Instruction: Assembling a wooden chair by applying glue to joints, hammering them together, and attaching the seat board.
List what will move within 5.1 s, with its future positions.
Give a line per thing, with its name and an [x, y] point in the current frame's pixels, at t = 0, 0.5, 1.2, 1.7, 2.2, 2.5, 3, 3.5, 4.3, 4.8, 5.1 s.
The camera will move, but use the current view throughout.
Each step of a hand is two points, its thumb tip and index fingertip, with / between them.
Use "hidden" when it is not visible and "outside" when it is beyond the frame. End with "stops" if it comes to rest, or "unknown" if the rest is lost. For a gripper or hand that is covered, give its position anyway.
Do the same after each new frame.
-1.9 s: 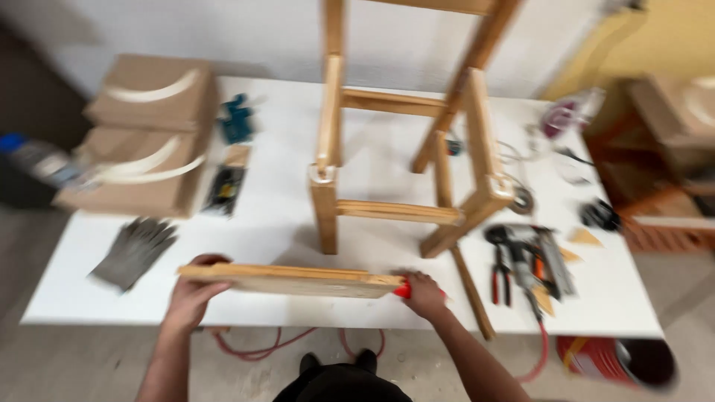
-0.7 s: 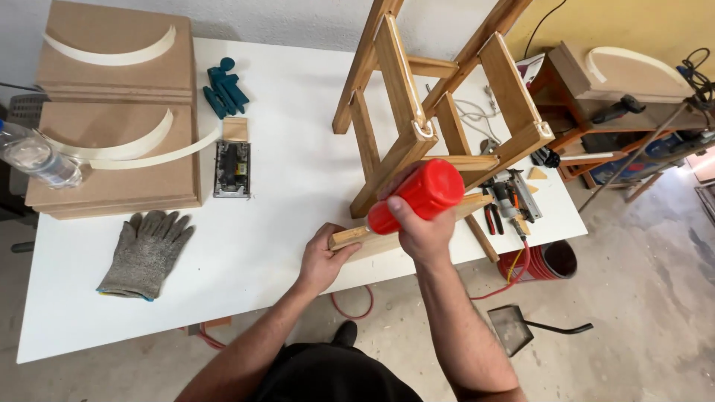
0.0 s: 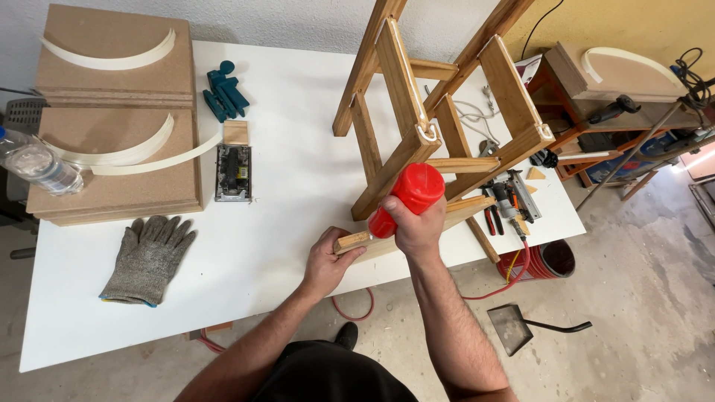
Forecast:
red glue bottle: [406, 201] [402, 203] [392, 201] [394, 201] [390, 201] [388, 202] [413, 203] [614, 201] [533, 171] [542, 169] [543, 170]
right hand: [392, 201]/[410, 180] [388, 204]/[405, 184] [376, 201]/[393, 183] [378, 200]/[396, 183] [366, 204]/[382, 184] [370, 202]/[385, 186] [400, 204]/[412, 185] [667, 206]/[630, 180] [532, 164]/[529, 160] [545, 162]/[533, 160] [546, 161]/[536, 161]

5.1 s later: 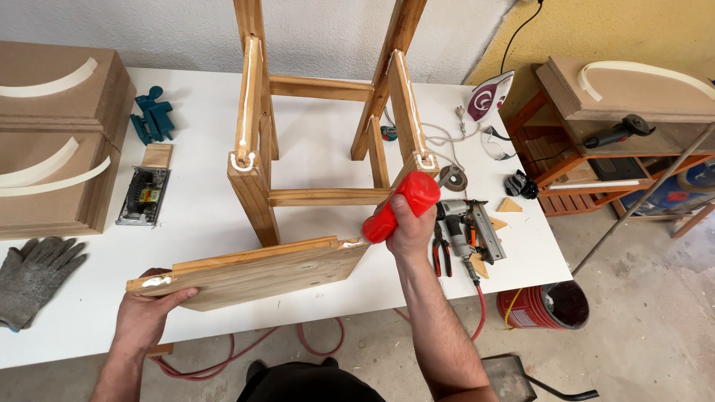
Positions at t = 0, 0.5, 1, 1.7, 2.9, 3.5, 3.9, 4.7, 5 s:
wooden seat board: [257, 276] [258, 276] [258, 274] [259, 275] [256, 277] [221, 284] [205, 287] [251, 301] [277, 303]
red glue bottle: [399, 208] [374, 209] [381, 205] [390, 208] [425, 216] [543, 268] [541, 245] [555, 252] [555, 252]
right hand: [395, 197]/[396, 196] [371, 198]/[372, 197] [378, 192]/[379, 189] [388, 194]/[389, 195] [461, 214]/[442, 204] [547, 264]/[542, 263] [535, 252]/[536, 245] [346, 293]/[352, 279] [394, 303]/[394, 294]

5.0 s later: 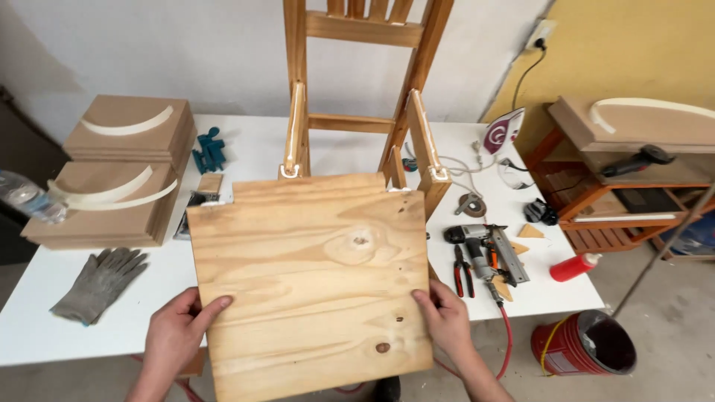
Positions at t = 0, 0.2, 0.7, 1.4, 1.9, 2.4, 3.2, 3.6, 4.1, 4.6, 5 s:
wooden seat board: [313, 286] [334, 262] [368, 161] [364, 138] [360, 138] [360, 139] [361, 143] [362, 144] [365, 141] [359, 147] [358, 147]
left hand: [225, 300]/[202, 322] [232, 245]/[203, 272] [300, 116]/[272, 146] [298, 98]/[272, 126] [297, 98]/[272, 126] [300, 98]/[274, 125] [301, 103]/[276, 126] [301, 104]/[276, 127] [299, 110]/[273, 132] [299, 109]/[266, 141] [298, 110]/[267, 141]
right hand: [416, 293]/[416, 288] [453, 271]/[449, 273] [472, 154]/[473, 158] [448, 120]/[452, 128] [447, 119]/[450, 126] [447, 119]/[449, 127] [448, 119]/[450, 126] [446, 121]/[449, 128] [445, 126]/[450, 132] stops

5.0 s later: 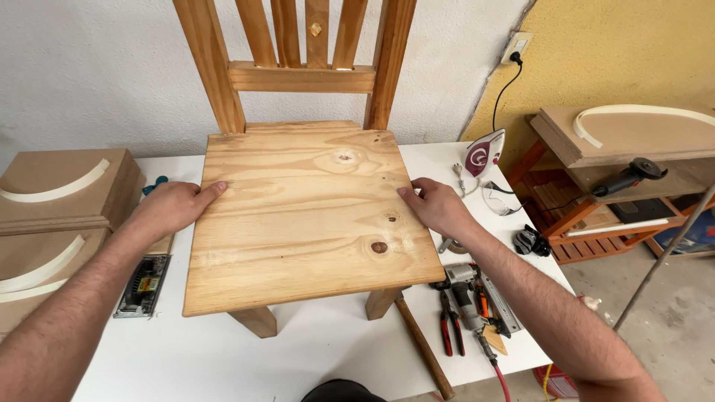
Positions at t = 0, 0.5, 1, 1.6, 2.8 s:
left hand: [225, 183]/[192, 221] [196, 305]/[198, 284] [215, 313]/[185, 278] [250, 200]/[250, 159] [272, 178]/[281, 195]
right hand: [401, 188]/[409, 194] [437, 261]/[430, 244] [436, 279]/[442, 239] [390, 167]/[386, 157] [369, 177]/[374, 199]

